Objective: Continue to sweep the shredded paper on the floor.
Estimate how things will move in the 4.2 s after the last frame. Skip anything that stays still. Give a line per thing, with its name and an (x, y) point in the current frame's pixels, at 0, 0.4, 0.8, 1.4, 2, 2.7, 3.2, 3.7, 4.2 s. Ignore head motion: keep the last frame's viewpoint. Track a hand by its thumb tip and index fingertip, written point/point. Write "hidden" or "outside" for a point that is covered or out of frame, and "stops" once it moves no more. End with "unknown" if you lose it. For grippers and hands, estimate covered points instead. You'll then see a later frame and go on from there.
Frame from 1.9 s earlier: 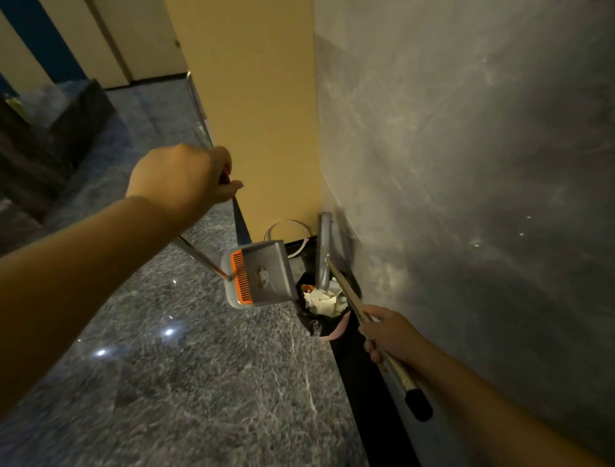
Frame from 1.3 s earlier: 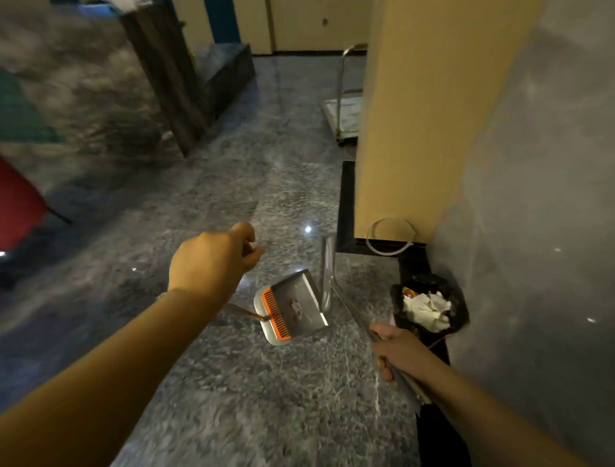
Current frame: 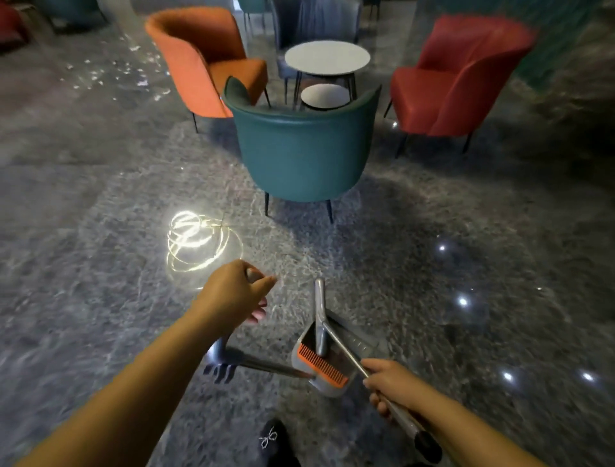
gray dustpan with orange comb: (332, 358) (203, 271) (159, 170) (76, 97) (27, 38) (12, 9) outside outside outside
gray broom with metal handle: (328, 328) (222, 262) (184, 195) (112, 131) (64, 74) (45, 40) (53, 30) (66, 17) (75, 13)
left hand: (274, 276)/(267, 289) (155, 221)/(153, 224) (113, 145)/(110, 147) (31, 87)/(29, 88) outside outside outside outside outside
right hand: (367, 385)/(353, 367) (259, 309)/(248, 299) (224, 226)/(216, 225) (153, 153)/(143, 155) (99, 93)/(98, 92) (73, 54)/(75, 56) (75, 43)/(76, 47) (84, 29)/(82, 26) (87, 21)/(88, 23)

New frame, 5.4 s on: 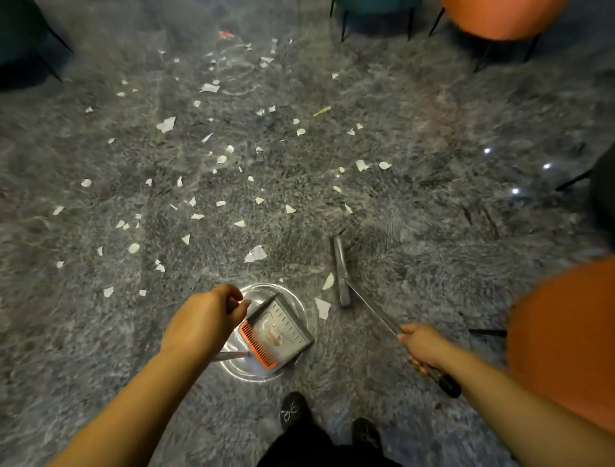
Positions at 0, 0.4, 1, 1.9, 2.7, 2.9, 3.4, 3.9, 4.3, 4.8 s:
gray dustpan with orange comb: (274, 335) (261, 315) (246, 331) (145, 341) (92, 316) (72, 330) (31, 361) outside (8, 276) (13, 247)
gray broom with metal handle: (350, 283) (340, 267) (273, 308) (262, 264) (219, 260) (186, 286) (92, 335) (102, 278) (113, 238) (72, 252)
large white paper scrap: (256, 254) (256, 254) (256, 254) (256, 254) (256, 254) (219, 263) (165, 283) (164, 279) (164, 279) hidden
left hand: (248, 300)/(241, 299) (234, 277)/(226, 280) (233, 284)/(225, 285) (81, 315)/(69, 321) (63, 269)/(54, 276) (40, 281)/(34, 288) (1, 314)/outside outside outside outside
right hand: (401, 335)/(395, 333) (370, 309)/(367, 312) (332, 345)/(329, 339) (306, 293)/(308, 286) (256, 285)/(249, 292) (221, 321)/(210, 328) (141, 357)/(147, 357) (140, 301)/(153, 292) (146, 254)/(141, 258) (110, 269)/(117, 272)

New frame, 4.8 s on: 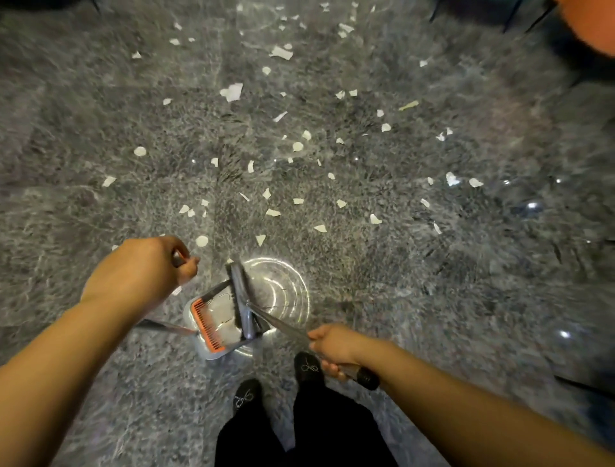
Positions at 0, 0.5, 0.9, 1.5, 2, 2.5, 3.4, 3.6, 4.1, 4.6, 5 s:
gray dustpan with orange comb: (222, 319) (261, 275) (311, 201) (328, 130) (324, 105) (312, 94) (305, 77) (303, 77) (317, 57) (315, 49) (297, 38)
gray broom with metal handle: (254, 307) (309, 270) (373, 221) (396, 174) (351, 145) (353, 127) (323, 110) (334, 105) (369, 104) (334, 80) (324, 63)
left hand: (197, 259)/(184, 265) (213, 220)/(204, 222) (284, 144)/(276, 146) (335, 73)/(328, 73) (351, 59)/(345, 58) (327, 39)/(322, 38) (322, 38)/(315, 37) (310, 29)/(304, 28) (318, 12)/(313, 9) (310, 2)/(302, 2) outside
right hand: (316, 343)/(309, 339) (342, 329)/(338, 319) (394, 270)/(389, 265) (404, 212)/(401, 212) (359, 179)/(354, 186) (361, 165)/(361, 169) (341, 147)/(337, 148) (350, 141)/(342, 141) (379, 132)/(373, 139) (348, 110)/(346, 111) (346, 97)/(337, 101)

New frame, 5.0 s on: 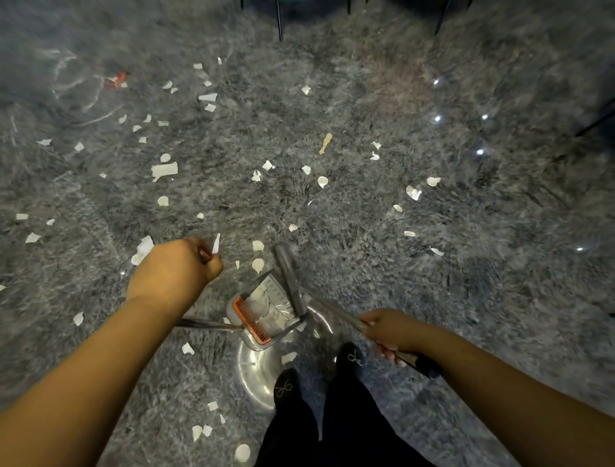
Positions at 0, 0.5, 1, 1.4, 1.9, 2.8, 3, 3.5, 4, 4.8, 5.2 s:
gray dustpan with orange comb: (265, 310) (243, 311) (235, 312) (213, 325) (195, 330) (183, 372) (194, 385) (199, 440) outside outside outside
gray broom with metal handle: (301, 287) (312, 273) (274, 281) (295, 269) (228, 302) (291, 309) (297, 317) (295, 339) (221, 432) outside outside
left hand: (218, 254)/(209, 258) (206, 266)/(196, 267) (199, 268)/(191, 271) (158, 274)/(150, 277) (150, 282)/(142, 287) (134, 339)/(130, 337) (142, 361)/(138, 360) (155, 413)/(148, 410) (139, 450)/(132, 449) outside outside
right hand: (370, 331)/(359, 336) (349, 321)/(344, 318) (337, 322)/(330, 312) (340, 306)/(333, 304) (289, 319)/(284, 322) (344, 347)/(337, 339) (352, 354)/(344, 345) (349, 381)/(339, 376) outside/(290, 455) outside outside

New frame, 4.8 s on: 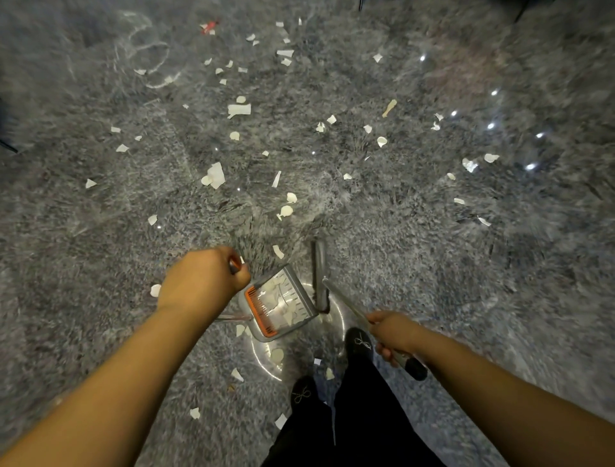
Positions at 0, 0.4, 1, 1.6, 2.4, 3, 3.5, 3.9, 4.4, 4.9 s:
gray dustpan with orange comb: (280, 303) (267, 332) outside outside outside outside outside outside outside outside
gray broom with metal handle: (330, 285) (300, 307) (355, 418) outside outside outside outside outside outside outside
left hand: (245, 263)/(238, 265) (232, 284)/(225, 285) (202, 450)/(190, 445) outside outside outside outside outside outside outside
right hand: (374, 327)/(360, 320) (365, 369)/(355, 351) outside outside outside outside outside outside outside outside

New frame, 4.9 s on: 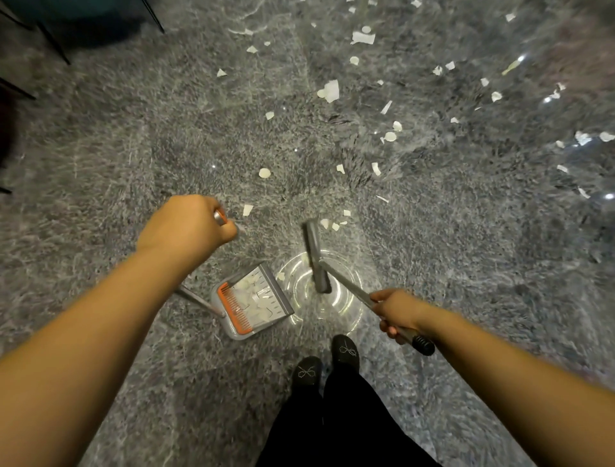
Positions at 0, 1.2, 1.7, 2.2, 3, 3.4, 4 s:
gray dustpan with orange comb: (253, 301) (222, 311) (232, 262) (252, 187) (227, 160) (181, 143) (145, 135)
gray broom with metal handle: (326, 267) (258, 283) (281, 238) (353, 179) (264, 167) (227, 146) (250, 133)
left hand: (229, 223)/(219, 226) (187, 257)/(181, 261) (170, 219)/(160, 225) (217, 129)/(210, 131) (209, 97)/(201, 100) (145, 89)/(138, 91) (111, 86)/(100, 87)
right hand: (375, 305)/(366, 295) (314, 319)/(307, 308) (337, 283)/(331, 271) (385, 215)/(379, 210) (302, 206)/(286, 201) (264, 185)/(266, 182) (277, 164)/(280, 167)

